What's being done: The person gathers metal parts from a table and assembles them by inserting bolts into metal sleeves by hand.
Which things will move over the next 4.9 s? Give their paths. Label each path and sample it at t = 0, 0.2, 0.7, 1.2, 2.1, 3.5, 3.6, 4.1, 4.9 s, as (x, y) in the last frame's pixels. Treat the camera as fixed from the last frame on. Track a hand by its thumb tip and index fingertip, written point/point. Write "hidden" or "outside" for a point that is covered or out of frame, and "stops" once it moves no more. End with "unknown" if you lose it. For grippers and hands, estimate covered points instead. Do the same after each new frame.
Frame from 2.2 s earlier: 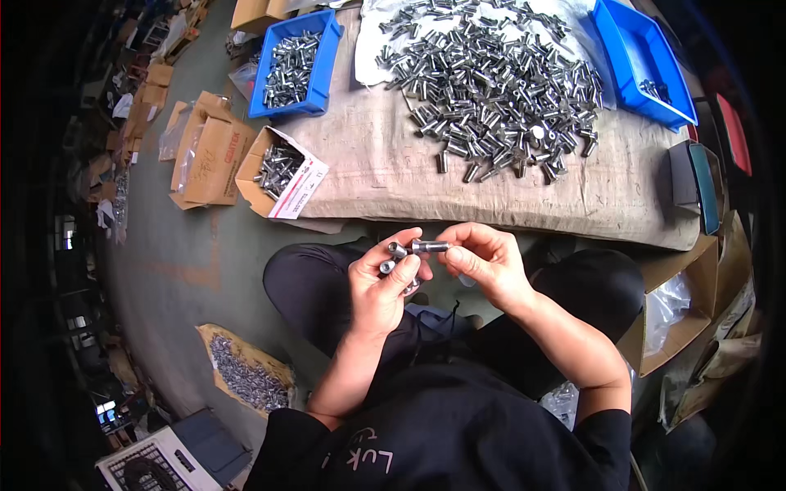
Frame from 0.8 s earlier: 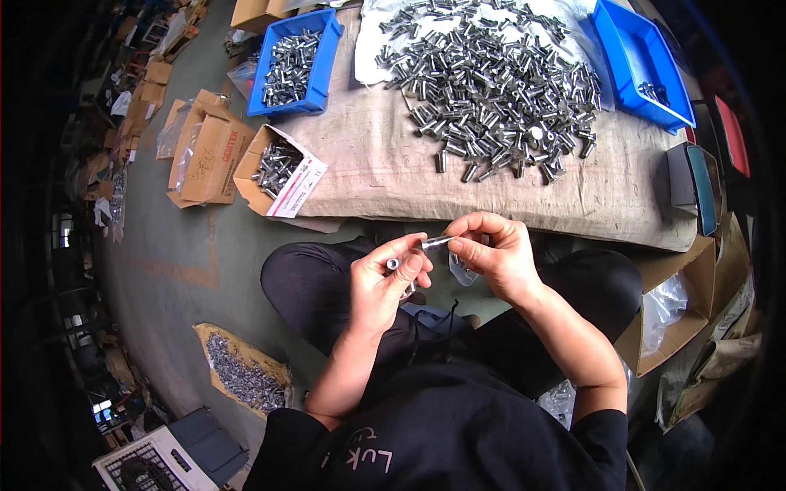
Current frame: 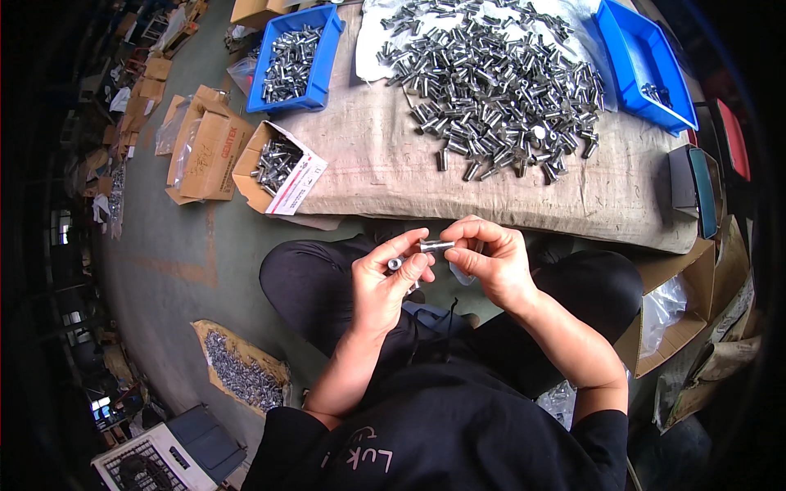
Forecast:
handful of steel sleeve bolts: (399, 270) (398, 270) (402, 266) (404, 272) (405, 286) (380, 274) (376, 276) (405, 280) (411, 273)
steel sleeve bolt: hidden hidden (400, 258) (436, 247) (435, 248) (418, 245) (417, 246) hidden hidden
left hand: (426, 259)/(424, 230) (425, 258)/(422, 229) (423, 254)/(421, 230) (432, 269)/(425, 232) (418, 256)/(419, 232) (408, 261)/(405, 237) (409, 263)/(405, 239) (399, 251)/(417, 233) (412, 248)/(419, 228)
right hand: (448, 252)/(445, 232) (447, 249)/(443, 234) (476, 222)/(464, 227) (450, 250)/(439, 238) (444, 256)/(434, 239) (441, 255)/(430, 240) (439, 252)/(428, 237) (466, 228)/(456, 241) (431, 267)/(432, 253)

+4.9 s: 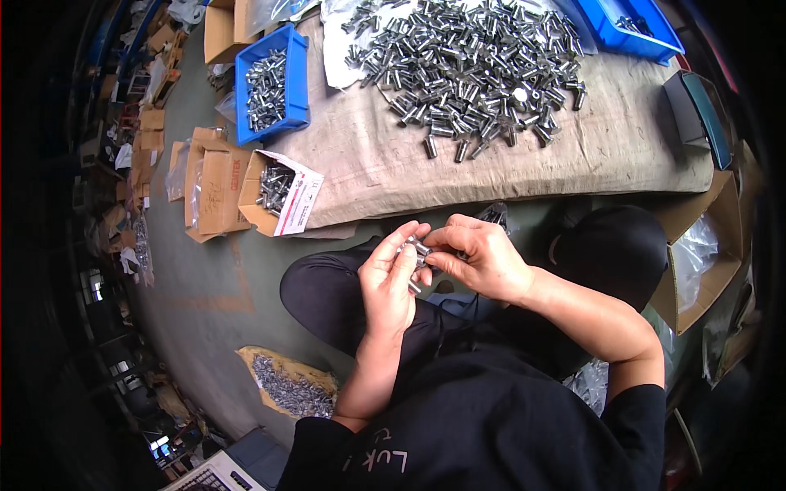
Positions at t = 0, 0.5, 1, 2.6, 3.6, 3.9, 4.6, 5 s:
left hand: (410, 243)/(416, 222) (412, 251)/(417, 228) (409, 246)/(413, 225) (403, 246)/(406, 223) (401, 246)/(405, 231) (407, 251)/(407, 229) (409, 252)/(401, 222) (407, 247)/(398, 219)
right hand: (433, 258)/(431, 244) (442, 230)/(435, 236) (441, 236)/(432, 228) (452, 223)/(448, 226) (433, 251)/(428, 240) stops

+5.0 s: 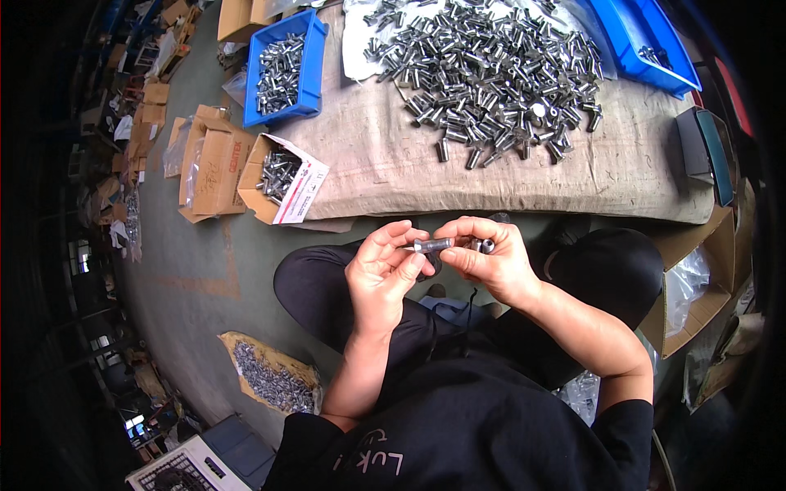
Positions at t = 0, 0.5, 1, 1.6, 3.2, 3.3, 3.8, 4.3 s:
handful of steel sleeve bolts: (480, 245) (467, 267) (476, 247) (477, 248) (472, 247) (474, 244) (476, 246) (483, 260)
steel sleeve bolt: hidden (414, 259) (433, 252) (432, 250) (435, 247) (436, 245) (432, 250) hidden
left hand: (416, 250)/(409, 220) (398, 237)/(401, 211) (393, 244)/(406, 233) (419, 254)/(413, 231) (420, 242)/(420, 231) (420, 245)/(417, 226) (412, 249)/(418, 234) (448, 257)/(445, 236)
right hand: (446, 254)/(438, 240) (437, 258)/(432, 260) (442, 257)/(437, 247) (444, 259)/(436, 241) (444, 256)/(443, 242) (444, 254)/(442, 242) (444, 258)/(444, 240) (479, 237)/(470, 236)

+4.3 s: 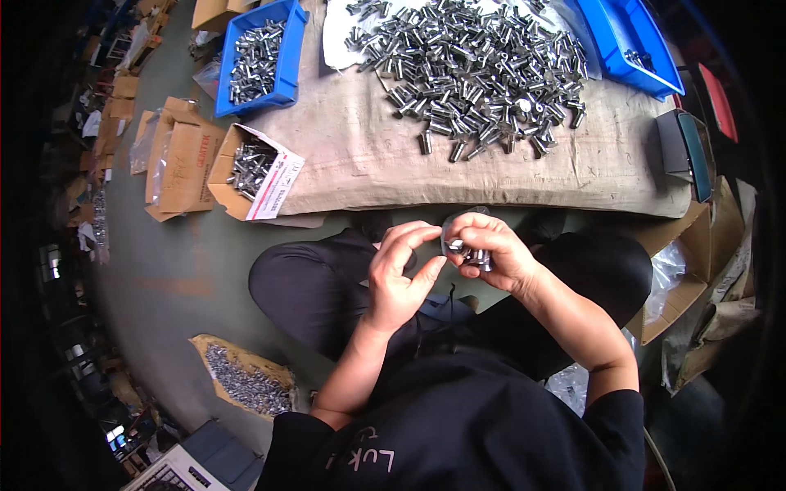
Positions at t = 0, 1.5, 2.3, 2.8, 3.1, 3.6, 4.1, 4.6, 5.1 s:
handful of shiny metal fasteners: hidden hidden hidden hidden hidden hidden (430, 118) (398, 93) (420, 173)
left hand: (434, 252)/(432, 231) (463, 146)/(443, 84) (452, 145)/(445, 117) (444, 142)/(446, 119) (452, 132)/(446, 117) (445, 138)/(452, 116) (443, 128)/(446, 114) (385, 71)/(397, 64) (394, 141)/(416, 133)
right hand: (466, 231)/(457, 231) (466, 256)/(463, 245) (463, 267)/(457, 258) (460, 268)/(453, 257) (457, 269)/(451, 259) (453, 266)/(451, 257) (456, 268)/(450, 256) (462, 246)/(455, 233) (444, 182)/(449, 171)

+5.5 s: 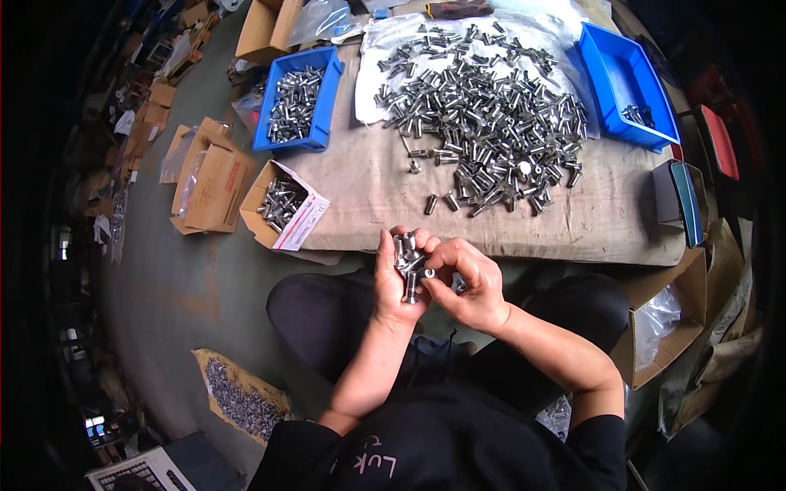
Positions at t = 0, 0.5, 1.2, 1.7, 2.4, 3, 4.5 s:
handful of shiny metal fasteners: (409, 264) (411, 262) (415, 275) (418, 284) (415, 280) (413, 277) (416, 308)
left hand: (379, 232)/(403, 230) (387, 232)/(405, 227) (388, 247)/(411, 248) (393, 249)/(410, 265) (396, 243)/(416, 250) (433, 271)/(440, 252) (410, 259)/(437, 247)
right hand: (431, 279)/(436, 265) (432, 279)/(435, 270) (423, 284)/(427, 268) (428, 278)/(434, 265) (438, 268)/(442, 263) (442, 267)/(441, 291) (431, 263)/(433, 274)

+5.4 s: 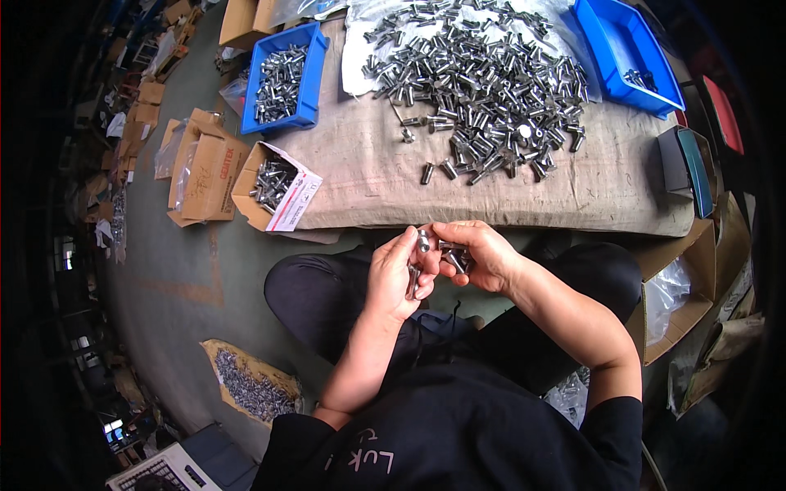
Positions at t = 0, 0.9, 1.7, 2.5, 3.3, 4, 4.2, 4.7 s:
handful of shiny metal fasteners: (418, 264) (453, 257) (451, 269) (448, 244) (432, 255) (408, 286) (415, 288) (408, 285)
steel sleeve bolt: hidden hidden hidden hidden (426, 252) (429, 235) (425, 244) (423, 241)
left hand: (408, 227)/(436, 229) (383, 226)/(425, 221) (394, 229)/(401, 204) (413, 218)/(402, 200) (419, 231)/(434, 221) (401, 245)/(416, 249) (413, 252)/(421, 246) (405, 246)/(415, 237)
right hand: (439, 223)/(427, 241) (438, 227)/(439, 239) (430, 237)/(422, 255) (420, 254)/(420, 244) (427, 262)/(423, 242) (442, 241)/(434, 223) (438, 251)/(429, 233) (440, 248)/(427, 233)

